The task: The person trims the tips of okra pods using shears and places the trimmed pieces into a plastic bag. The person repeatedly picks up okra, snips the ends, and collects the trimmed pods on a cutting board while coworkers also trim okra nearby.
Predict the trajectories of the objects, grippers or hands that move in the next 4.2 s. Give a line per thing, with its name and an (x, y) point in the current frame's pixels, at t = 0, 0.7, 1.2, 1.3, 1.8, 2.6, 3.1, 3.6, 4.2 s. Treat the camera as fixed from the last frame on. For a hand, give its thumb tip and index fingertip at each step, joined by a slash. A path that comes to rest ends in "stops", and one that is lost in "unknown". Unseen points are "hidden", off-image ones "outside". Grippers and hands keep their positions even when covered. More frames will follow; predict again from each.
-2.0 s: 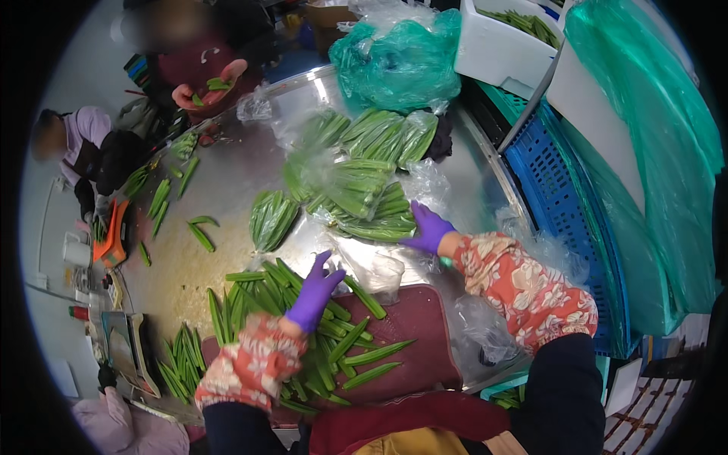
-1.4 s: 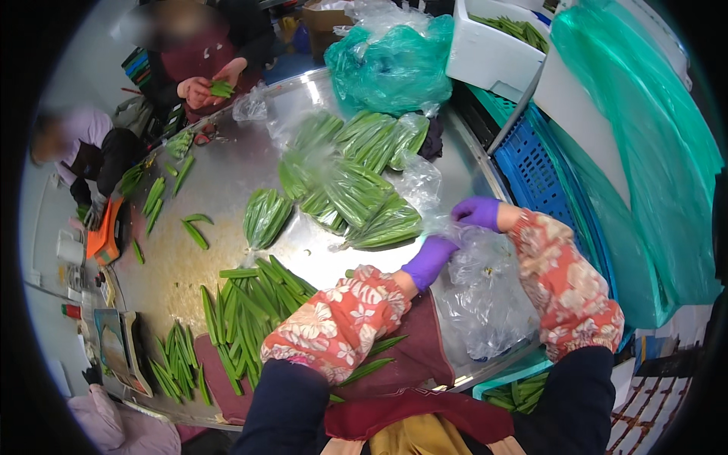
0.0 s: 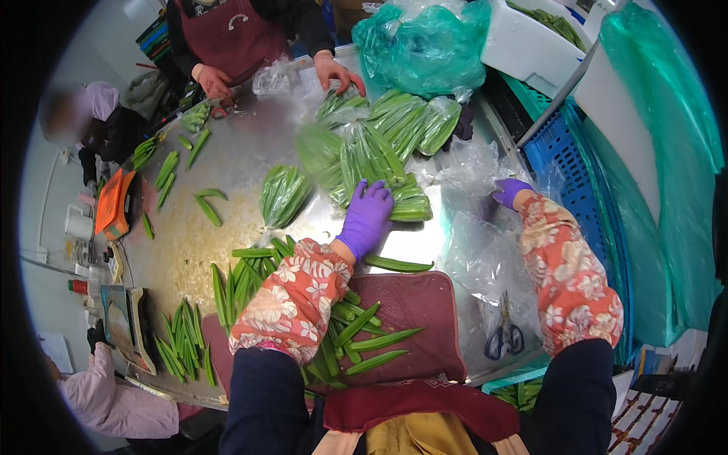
blue-handled shears: (504, 330) (504, 330) (504, 330) (504, 330) (493, 326) (486, 370) (454, 372) (456, 383) (454, 375)
clear plastic bag of okra: (398, 202) (423, 237) (426, 339) (422, 344) (423, 336) (441, 322) (441, 324) (457, 330) (467, 333)
heap of empty clear plastic bags: (483, 216) (520, 249) stops
left hand: (390, 216)/(391, 200) (411, 224)/(405, 221) (392, 345)/(391, 354) (389, 353)/(384, 358) (378, 326)/(374, 321) (398, 319)/(396, 322) (403, 325)/(405, 323) (425, 334)/(430, 320) (437, 335)/(443, 321)
right hand: (495, 194)/(496, 178) (488, 218)/(484, 201) (457, 334)/(447, 319) (458, 342)/(456, 329) (495, 325)/(503, 312) (466, 369)/(472, 347) (435, 382)/(435, 359) (443, 396)/(434, 370) (445, 383)/(433, 365)

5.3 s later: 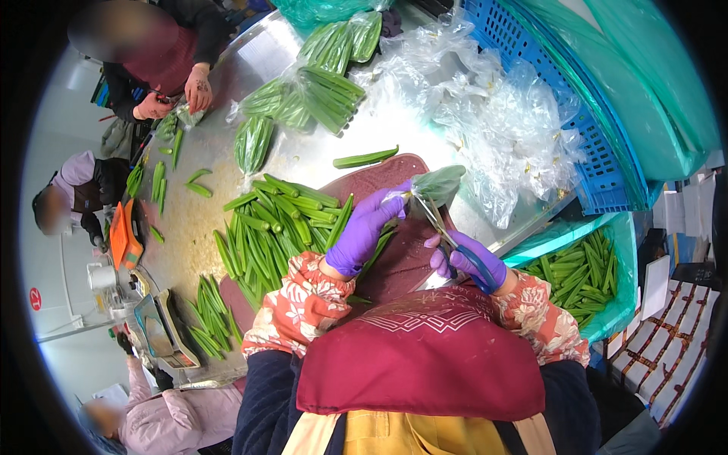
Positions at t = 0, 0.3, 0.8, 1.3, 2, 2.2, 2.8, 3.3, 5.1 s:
blue-handled shears: (447, 240) (457, 242) (457, 243) (458, 237) (448, 247) (448, 242) (498, 201) (468, 202) (450, 216)
clear plastic bag of okra: (436, 187) (440, 188) (450, 195) (452, 199) (442, 189) (444, 192) (423, 202) (430, 204) (310, 247)
left hand: (401, 203)/(412, 195) (403, 197)/(416, 196) (428, 217)/(438, 192) (427, 227)/(439, 210) (399, 205)/(414, 205) (408, 211)/(421, 212) (376, 207)/(398, 200) (410, 219)/(405, 184) (318, 300)/(316, 307)
right hand: (447, 255)/(429, 244) (452, 257)/(435, 246) (443, 254)/(436, 239) (447, 253)/(438, 243) (460, 256)/(433, 262) (448, 253)/(428, 252) (479, 212)/(476, 197) (476, 195)/(474, 176) (344, 274)/(359, 270)

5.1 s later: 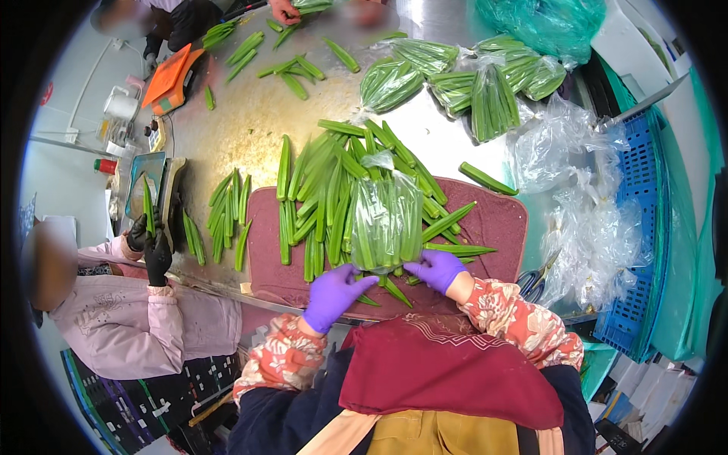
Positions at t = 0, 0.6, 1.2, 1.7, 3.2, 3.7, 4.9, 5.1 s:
blue-handled shears: (527, 284) (527, 284) (527, 284) (527, 284) (546, 313) (506, 296) (525, 317) (524, 316)
clear plastic bag of okra: (386, 220) (370, 209) (433, 214) (599, 247) hidden hidden hidden hidden
clear plastic bag of okra: (493, 102) (493, 102) (493, 102) (493, 102) (516, 244) (507, 239) (533, 259) (532, 262)
left hand: (362, 275)/(353, 279) (328, 229)/(329, 250) (429, 293)/(434, 286) (468, 271)/(469, 263) (508, 235)/(515, 220) (510, 225)/(496, 232) (514, 272)/(511, 268) (511, 288)/(508, 283)
right hand: (405, 266)/(413, 268) (385, 252)/(385, 263) (439, 230)/(418, 217) (618, 264)/(641, 261) (522, 323)/(530, 296) (487, 304)/(494, 276) (519, 324)/(501, 313) (518, 317)/(501, 306)

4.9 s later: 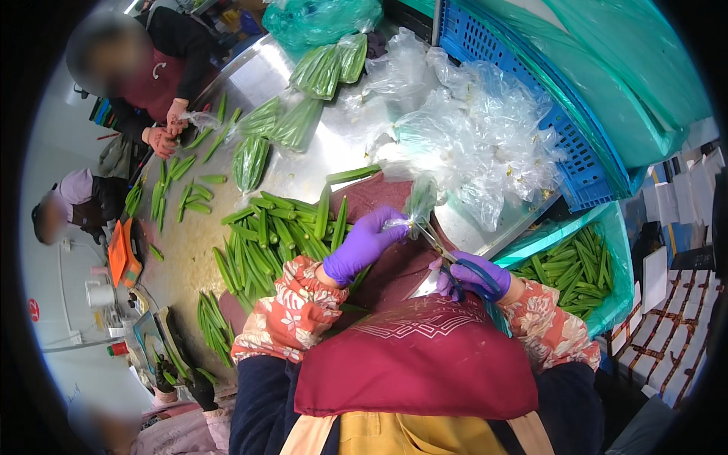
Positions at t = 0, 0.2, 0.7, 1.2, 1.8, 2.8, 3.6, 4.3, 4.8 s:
blue-handled shears: (448, 257) (447, 256) (442, 249) (471, 206) stops
clear plastic bag of okra: (420, 205) (423, 208) (419, 209) (414, 213) (412, 211) (345, 293) (256, 270) (285, 239) (462, 109)
left hand: (407, 229)/(407, 227) (418, 243)/(418, 240) (406, 235)/(412, 232) (395, 235)/(405, 234) (390, 237)/(394, 230) (350, 345)/(355, 333) (200, 318)/(210, 307) (218, 259)/(232, 247) (270, 153)/(271, 151)
right hand: (450, 266)/(433, 267) (444, 261)/(429, 262) (439, 267)/(430, 262) (465, 219)/(473, 192) (411, 238)/(404, 227) (404, 318)/(400, 315) (312, 260)/(313, 270) (336, 207)/(317, 225) (499, 109)/(496, 101)

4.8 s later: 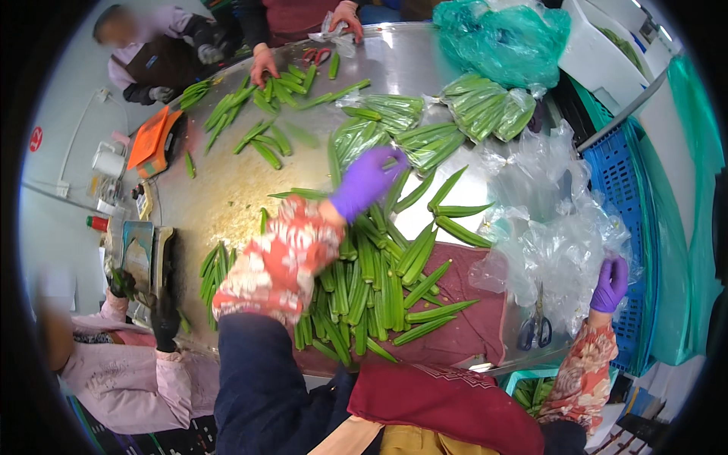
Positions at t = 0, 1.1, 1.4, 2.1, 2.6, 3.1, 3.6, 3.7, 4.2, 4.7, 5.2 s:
clear plastic bag of okra: (356, 144) (356, 144) (356, 144) (356, 144) (368, 180) (374, 150) (371, 152) (376, 147) (362, 141) (388, 156) (412, 133)
heap of empty clear plastic bags: (552, 225) (552, 225) (552, 225) (552, 225) (552, 225) (552, 225) (562, 214) (567, 216) (559, 236) stops
long green okra pod: (463, 233) (463, 233) (463, 233) (463, 233) (463, 233) (463, 233) (463, 233) (463, 233) (462, 248) (450, 293) (450, 293)
green okra pod: (447, 188) (447, 188) (447, 188) (447, 188) (435, 195) (420, 243) stops
green okra pod: (462, 210) (462, 210) (462, 210) (462, 210) (462, 204) (447, 259) stops
left hand: (407, 165)/(404, 160) (345, 163)/(333, 157) (341, 178)/(342, 177) (337, 293)/(338, 268) (377, 203)/(362, 162) (368, 192)/(371, 155) (371, 186)/(359, 165) (388, 183)/(376, 149) (354, 164)/(346, 152) (319, 162)/(329, 162) (409, 147)/(392, 117)
right hand: (606, 260)/(608, 251) (400, 190)/(384, 158) (393, 193)/(392, 180) (418, 256)/(417, 216) (433, 209)/(433, 188) (459, 279)/(457, 250) (516, 239)/(518, 235) (545, 224)/(547, 222) (484, 244)/(479, 232) (462, 293)/(461, 270) (521, 329)/(532, 312)

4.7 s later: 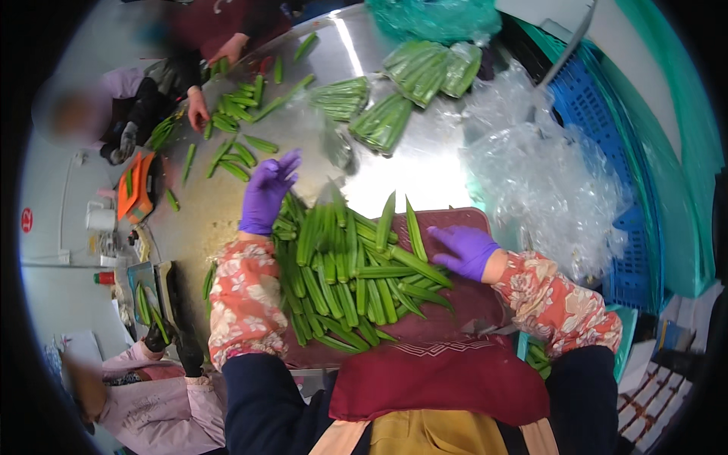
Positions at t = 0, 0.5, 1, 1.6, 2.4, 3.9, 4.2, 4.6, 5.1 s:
blue-handled shears: (529, 273) (533, 273) (535, 276) (569, 313) (519, 325) (514, 358) (517, 345) (534, 361) (534, 372)
clear plastic bag of okra: (334, 144) (352, 115) (314, 130) (524, 283) (499, 300) (499, 311) stops
left hand: (271, 169)/(280, 166) (356, 129)/(333, 106) (305, 107)/(300, 98) (496, 273)/(510, 264) (502, 267)/(499, 258) (454, 293)/(467, 304) (461, 336)/(462, 338) (474, 317)/(478, 311) (479, 318)/(481, 315)
right hand: (441, 260)/(436, 236) (518, 284)/(526, 263) (525, 285)/(536, 257) (551, 317)/(562, 285) (515, 317)/(517, 280) (489, 357)/(489, 321) (488, 345)/(490, 314) (499, 363)/(495, 329) (514, 372)/(496, 355)

